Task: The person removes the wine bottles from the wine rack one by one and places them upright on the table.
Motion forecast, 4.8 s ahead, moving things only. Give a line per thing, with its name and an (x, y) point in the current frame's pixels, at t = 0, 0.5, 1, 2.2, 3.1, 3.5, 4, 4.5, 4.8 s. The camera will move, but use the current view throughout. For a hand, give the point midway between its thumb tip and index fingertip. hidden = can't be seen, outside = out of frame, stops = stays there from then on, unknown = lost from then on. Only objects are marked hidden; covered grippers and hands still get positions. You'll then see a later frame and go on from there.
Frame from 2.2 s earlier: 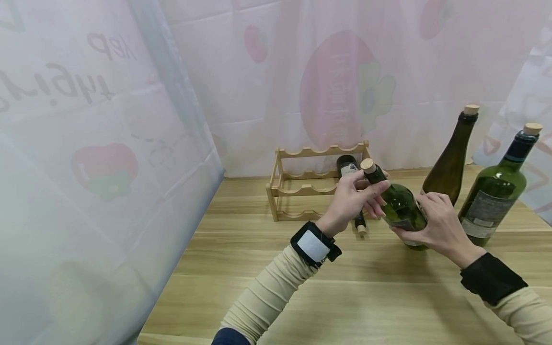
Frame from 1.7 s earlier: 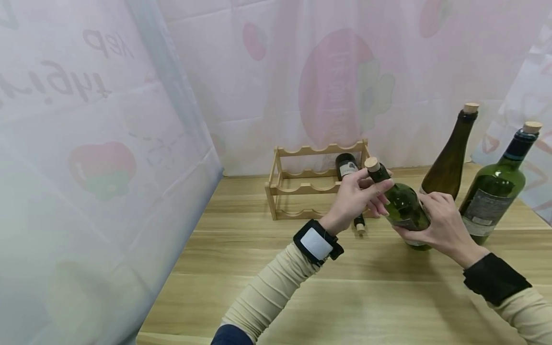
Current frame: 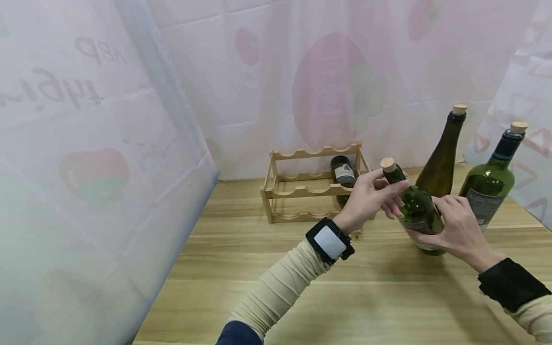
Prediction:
green wine bottle with grey label: (420, 213) (424, 213) (429, 213) (444, 216) (453, 217) (455, 219) (459, 219) (463, 219) (467, 219)
left hand: (398, 184) (403, 183) (408, 182) (428, 182) (440, 185) (444, 185) (451, 186) (460, 185) (467, 185)
right hand: (410, 219) (416, 219) (418, 219) (433, 222) (441, 225) (446, 225) (448, 225) (453, 224) (453, 221)

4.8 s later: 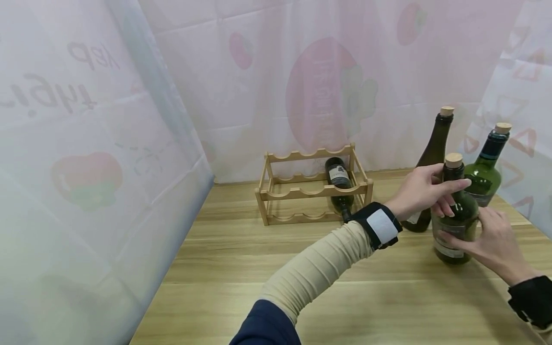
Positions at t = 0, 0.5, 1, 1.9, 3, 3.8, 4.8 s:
green wine bottle with grey label: (455, 218) (462, 216) (470, 216) (478, 215) (479, 212) stops
left hand: (454, 184) (465, 180) (486, 172) (495, 168) (494, 166) (451, 177) (414, 201)
right hand: (443, 220) (450, 218) (457, 216) (462, 218) (463, 222) (466, 249) (422, 236)

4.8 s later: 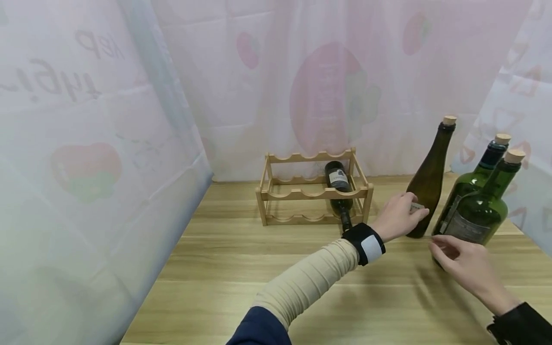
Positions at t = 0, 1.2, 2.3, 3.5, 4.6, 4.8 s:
left hand: (414, 205) (376, 204) (340, 219) (334, 213) (337, 215) (339, 216)
right hand: (421, 241) (383, 211) (354, 188) stops

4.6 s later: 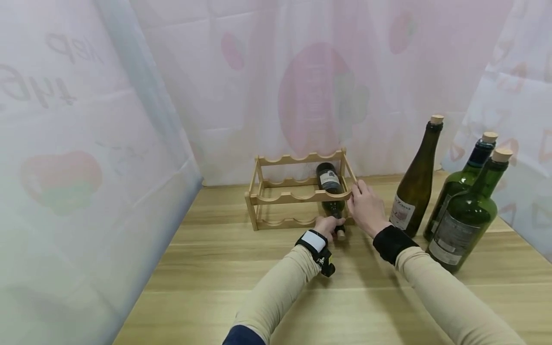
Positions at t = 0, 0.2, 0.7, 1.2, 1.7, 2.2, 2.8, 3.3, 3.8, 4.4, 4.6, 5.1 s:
dark olive wine bottle with white and grey label: (331, 189) (331, 188) (331, 191) (330, 190) (332, 193) (331, 198) (334, 206) (337, 215) (334, 223) (326, 230) (324, 232) (323, 236)
left hand: (329, 218) (331, 219) (335, 220) (333, 221) (332, 227) (332, 234) (335, 246) (333, 255) (321, 262) (304, 272) (300, 274) (299, 279)
right hand: (344, 192) (343, 192) (344, 193) (345, 193) (342, 211) (333, 207) (331, 207) (336, 217) (332, 223) (325, 231) (323, 234) (322, 235)

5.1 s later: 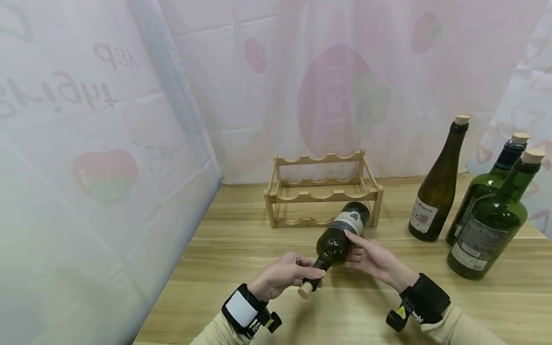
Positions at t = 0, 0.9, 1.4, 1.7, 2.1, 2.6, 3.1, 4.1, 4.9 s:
dark olive wine bottle with white and grey label: (341, 235) (349, 238) (355, 238) (359, 238) (363, 238) (367, 237) (369, 238) (365, 237) (358, 221)
left hand: (317, 275) (326, 278) (333, 279) (338, 279) (342, 279) (343, 275) (342, 273) (333, 248) (330, 202)
right hand: (340, 234) (347, 237) (354, 238) (358, 237) (362, 237) (381, 230) (365, 232) (358, 234) (349, 227)

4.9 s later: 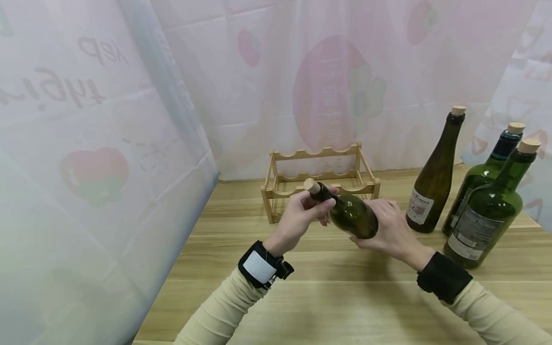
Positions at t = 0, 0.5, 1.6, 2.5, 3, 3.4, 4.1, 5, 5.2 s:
dark olive wine bottle with white and grey label: (355, 216) (354, 215) (365, 217) (374, 216) (378, 217) (379, 217) (382, 215) (390, 215) (392, 214)
left hand: (328, 197) (323, 181) (334, 181) (344, 181) (349, 182) (350, 182) (355, 181) (365, 179) (366, 179)
right hand: (347, 221) (346, 221) (354, 221) (364, 221) (368, 222) (370, 223) (373, 222) (379, 221) (380, 221)

